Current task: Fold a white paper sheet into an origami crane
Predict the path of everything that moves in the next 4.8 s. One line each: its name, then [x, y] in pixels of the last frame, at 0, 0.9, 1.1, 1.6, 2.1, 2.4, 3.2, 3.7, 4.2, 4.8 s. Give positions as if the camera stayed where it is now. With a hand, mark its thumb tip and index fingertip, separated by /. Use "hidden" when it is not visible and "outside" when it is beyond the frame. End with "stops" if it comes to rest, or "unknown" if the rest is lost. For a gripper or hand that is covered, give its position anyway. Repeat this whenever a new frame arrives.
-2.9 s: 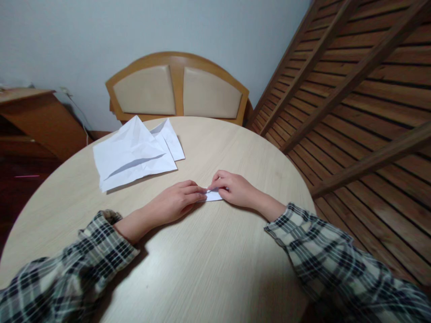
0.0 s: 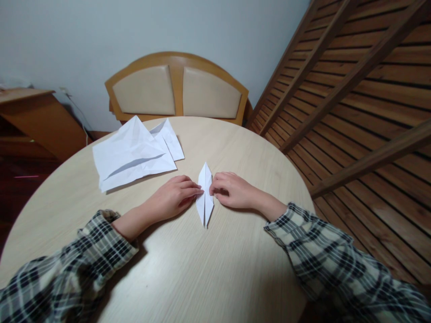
left hand: [195, 197]/[205, 194] [198, 197]/[201, 195] [199, 197]/[201, 195] [199, 194]/[201, 192] [201, 201]/[201, 198] [202, 204]/[202, 197] [201, 203]/[209, 196] [201, 204]/[209, 197] [201, 204]/[201, 196] [198, 201]/[207, 199]
right hand: [218, 193]/[212, 197] [218, 198]/[211, 196] [218, 199]/[211, 197] [216, 197]/[210, 197] [212, 185]/[214, 182] [210, 187]/[211, 175] [210, 189]/[208, 175] [211, 186]/[211, 183] [211, 186]/[205, 176] [212, 190]/[203, 177]

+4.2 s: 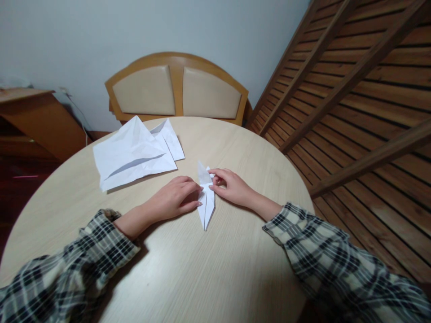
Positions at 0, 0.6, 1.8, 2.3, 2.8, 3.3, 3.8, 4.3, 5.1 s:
folded white origami paper: [206, 196] [210, 198] [206, 188] [206, 187] [208, 189] [207, 190] [206, 190] [204, 193] [206, 179]
left hand: [201, 203]/[201, 195] [199, 200]/[207, 199] [200, 203]/[208, 201] [200, 202]/[205, 199] [199, 198]/[210, 191] [199, 198]/[210, 191] [200, 197]/[208, 189] [200, 191]/[199, 193] [200, 188]/[199, 182]
right hand: [211, 186]/[205, 176] [212, 190]/[203, 177] [211, 188]/[212, 194] [211, 192]/[213, 198] [210, 191]/[211, 197] [211, 196]/[211, 192] [211, 190]/[208, 192] [206, 191]/[207, 193] [206, 177]/[208, 181]

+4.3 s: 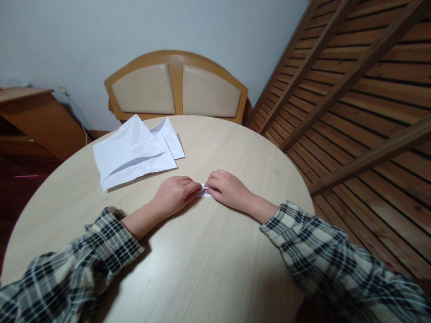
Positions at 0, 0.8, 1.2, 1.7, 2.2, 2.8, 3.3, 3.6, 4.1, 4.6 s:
folded white origami paper: [205, 191] [207, 177] [204, 182] [204, 185] [203, 182] [201, 179] [203, 178] stops
left hand: [200, 189]/[199, 191] [201, 186]/[199, 180] [202, 189]/[205, 188] [201, 187]/[203, 190] [202, 184]/[206, 181] [196, 177]/[189, 171] [198, 175]/[201, 176] [207, 182]/[201, 176] [202, 178]/[203, 176] [201, 177]/[197, 165]
right hand: [206, 189]/[208, 191] [207, 175]/[208, 179] [204, 181]/[205, 184] [202, 186]/[203, 184] [202, 183]/[201, 182] [202, 181]/[205, 181] [204, 181]/[207, 180] stops

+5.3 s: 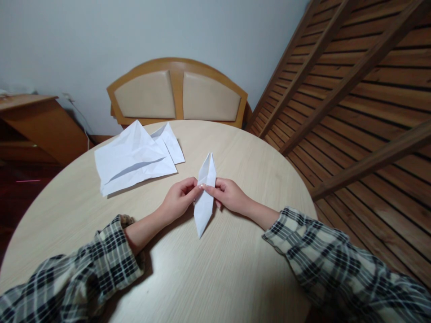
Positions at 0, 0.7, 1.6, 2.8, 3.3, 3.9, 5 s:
folded white origami paper: [205, 194] [206, 200] [208, 204] [209, 208] [204, 189] [206, 190] [206, 203]
left hand: [205, 186]/[197, 195] [208, 191]/[199, 199] [211, 196]/[205, 206] [211, 199]/[198, 210] [202, 183]/[198, 195] [187, 185]/[197, 172] [192, 200]/[200, 196]
right hand: [201, 188]/[204, 195] [205, 182]/[211, 193] [211, 175]/[215, 186] [222, 164]/[224, 181] [210, 177]/[214, 187] [210, 181]/[215, 189] [214, 193]/[209, 194]

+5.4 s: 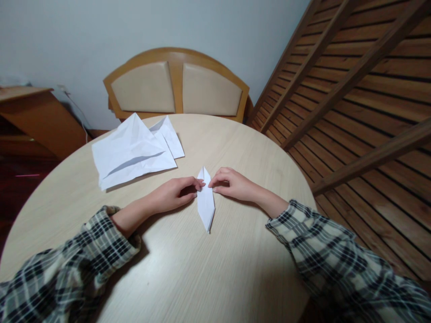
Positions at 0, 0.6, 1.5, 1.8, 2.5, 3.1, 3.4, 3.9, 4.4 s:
left hand: [193, 196]/[201, 193] [196, 195]/[200, 195] [198, 191]/[204, 192] [198, 191]/[204, 191] [197, 190]/[199, 189] [198, 186]/[196, 190] [198, 186]/[195, 193] [198, 185]/[196, 192] [199, 187]/[192, 191]

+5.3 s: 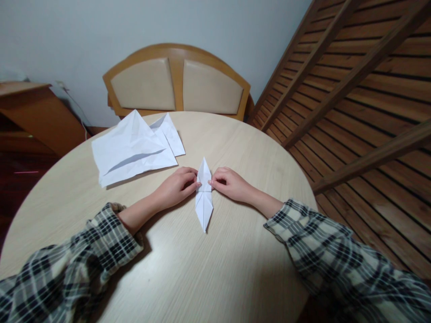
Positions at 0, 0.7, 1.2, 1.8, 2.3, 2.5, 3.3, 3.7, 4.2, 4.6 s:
left hand: [201, 184]/[195, 190] [201, 186]/[200, 176] [200, 185]/[203, 172] [201, 185]/[205, 178] [201, 186]/[206, 179] [202, 186]/[206, 179] [201, 187]/[208, 183] [201, 186]/[208, 183] [201, 186]/[203, 185] [207, 196]/[201, 185]
right hand: [208, 182]/[213, 190] [209, 183]/[216, 189] [209, 185]/[214, 183] [209, 184]/[210, 181] [209, 184]/[207, 174] [208, 183]/[207, 176] [213, 178]/[212, 183] [215, 179]/[210, 179] stops

